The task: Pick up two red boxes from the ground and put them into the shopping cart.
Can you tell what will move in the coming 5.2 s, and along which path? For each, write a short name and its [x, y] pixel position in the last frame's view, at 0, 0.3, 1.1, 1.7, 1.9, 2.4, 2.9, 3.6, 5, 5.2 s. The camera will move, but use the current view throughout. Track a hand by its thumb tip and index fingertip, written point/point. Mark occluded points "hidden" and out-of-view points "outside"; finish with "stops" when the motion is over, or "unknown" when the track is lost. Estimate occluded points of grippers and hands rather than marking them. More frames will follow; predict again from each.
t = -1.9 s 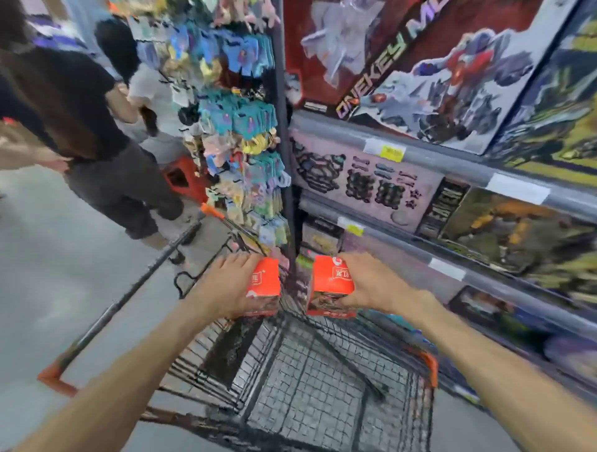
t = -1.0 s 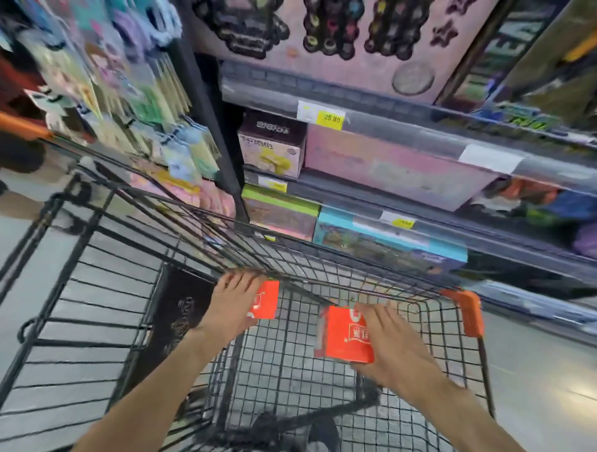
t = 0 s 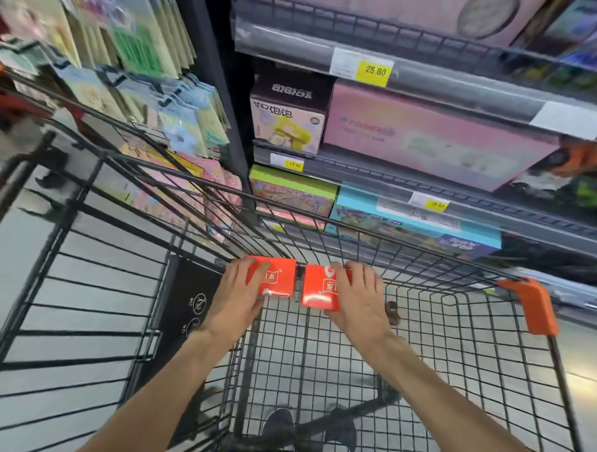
red box: [273, 277] [267, 275] [268, 276] [257, 280] stops
red box: [322, 287] [311, 282] [312, 281] [322, 279] stops
left hand: [258, 302]/[264, 261] [256, 305]/[264, 265] [260, 315]/[264, 277] [319, 317]/[328, 260] [455, 344]/[497, 259] unknown
right hand: [325, 314]/[337, 266] [320, 310]/[325, 263] [324, 319]/[324, 268] [384, 314]/[397, 262] [569, 362]/[593, 272] unknown

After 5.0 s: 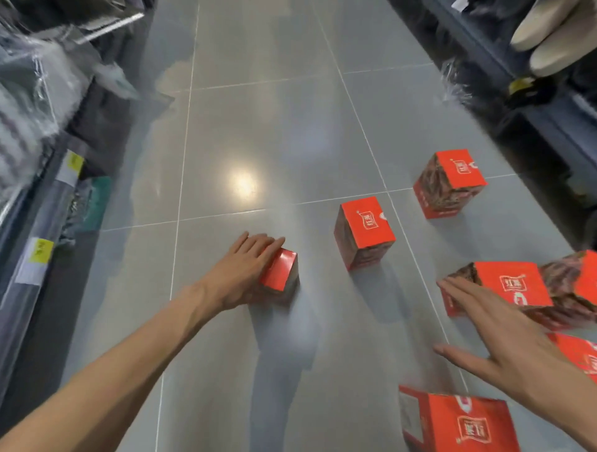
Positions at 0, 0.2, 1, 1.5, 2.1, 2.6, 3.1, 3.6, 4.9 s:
red box: [278, 275] [275, 277] [269, 311] [247, 249] hidden hidden hidden hidden hidden
red box: [458, 422] [458, 422] [437, 417] [432, 317] hidden hidden hidden hidden hidden
left hand: [264, 298]/[279, 240] [270, 297]/[278, 249] [263, 339]/[273, 279] [243, 293]/[246, 219] unknown
right hand: [440, 347]/[441, 283] [427, 350]/[428, 287] outside/[441, 388] [455, 364]/[445, 283] unknown

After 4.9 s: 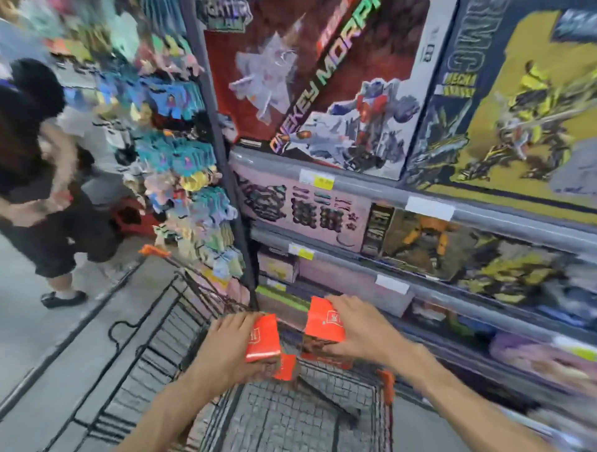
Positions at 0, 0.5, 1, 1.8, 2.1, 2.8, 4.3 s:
red box: [262, 343] [307, 353] [319, 372] [315, 374] [313, 379] [312, 377] hidden
red box: [326, 330] [362, 365] [352, 396] [344, 392] [337, 387] [335, 384] hidden
left hand: [275, 371]/[260, 316] [309, 381]/[310, 337] [313, 395]/[319, 355] [311, 390]/[314, 361] [301, 393]/[310, 365] [302, 394]/[311, 363] unknown
right hand: [320, 350]/[324, 298] [349, 378]/[371, 345] [346, 420]/[359, 379] [341, 410]/[349, 376] [338, 409]/[343, 373] [336, 405]/[341, 368] unknown

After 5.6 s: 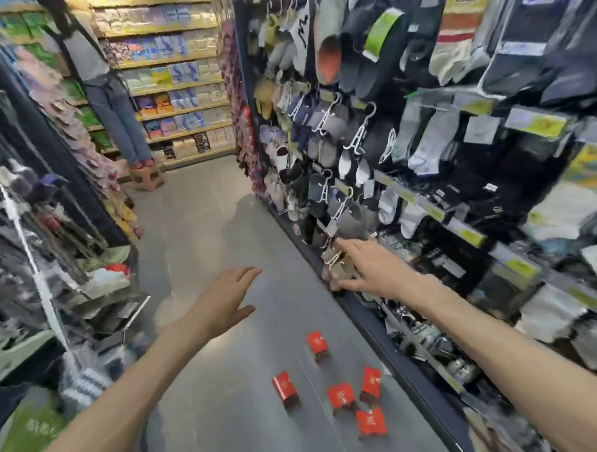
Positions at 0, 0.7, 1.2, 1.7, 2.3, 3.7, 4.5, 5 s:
red box: [285, 390] [285, 390] [285, 390] [288, 393] [303, 390] [333, 279] outside hidden
red box: [371, 423] [371, 423] [371, 423] [368, 425] [372, 428] [443, 343] hidden hidden
left hand: [254, 306]/[257, 267] [291, 351]/[304, 322] [283, 403]/[299, 374] [284, 401]/[295, 383] [302, 401]/[307, 378] [327, 297]/[346, 258] outside unknown
right hand: [336, 283]/[340, 235] [368, 358]/[380, 327] [361, 414]/[374, 392] [356, 423]/[362, 393] [367, 435]/[368, 409] [427, 345]/[461, 308] unknown

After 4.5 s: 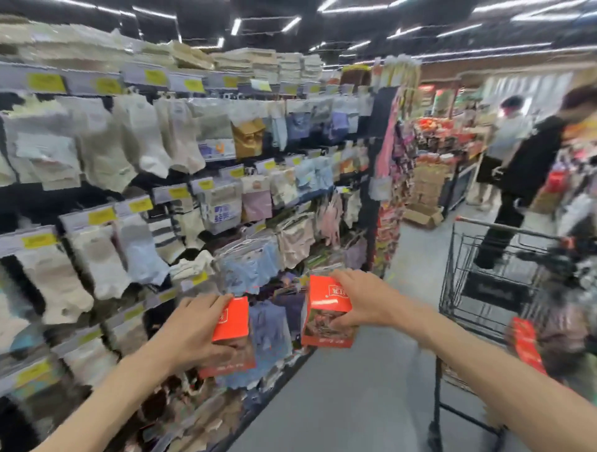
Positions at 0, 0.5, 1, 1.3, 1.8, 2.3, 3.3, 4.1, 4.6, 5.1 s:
red box: [229, 336] [350, 262] [371, 226] [380, 204] [412, 190] [456, 184] [546, 225] [530, 286] [516, 304] [512, 313]
red box: [328, 311] [427, 275] [432, 244] [434, 222] [458, 209] [496, 207] [560, 254] [542, 315] [517, 319] [507, 322]
left hand: [239, 357]/[233, 299] [358, 274]/[355, 238] [378, 236]/[380, 209] [385, 212]/[390, 190] [416, 197]/[425, 182] [457, 190]/[473, 177] [535, 229]/[576, 227] [515, 285]/[538, 291] [503, 304]/[527, 307] [497, 312]/[523, 316]
right hand: [333, 327]/[332, 279] [427, 279]/[433, 244] [427, 243]/[437, 219] [427, 219]/[440, 200] [451, 205]/[465, 191] [485, 203]/[508, 193] [546, 249]/[590, 256] [525, 306]/[562, 326] [506, 308]/[531, 331] [496, 315]/[523, 330]

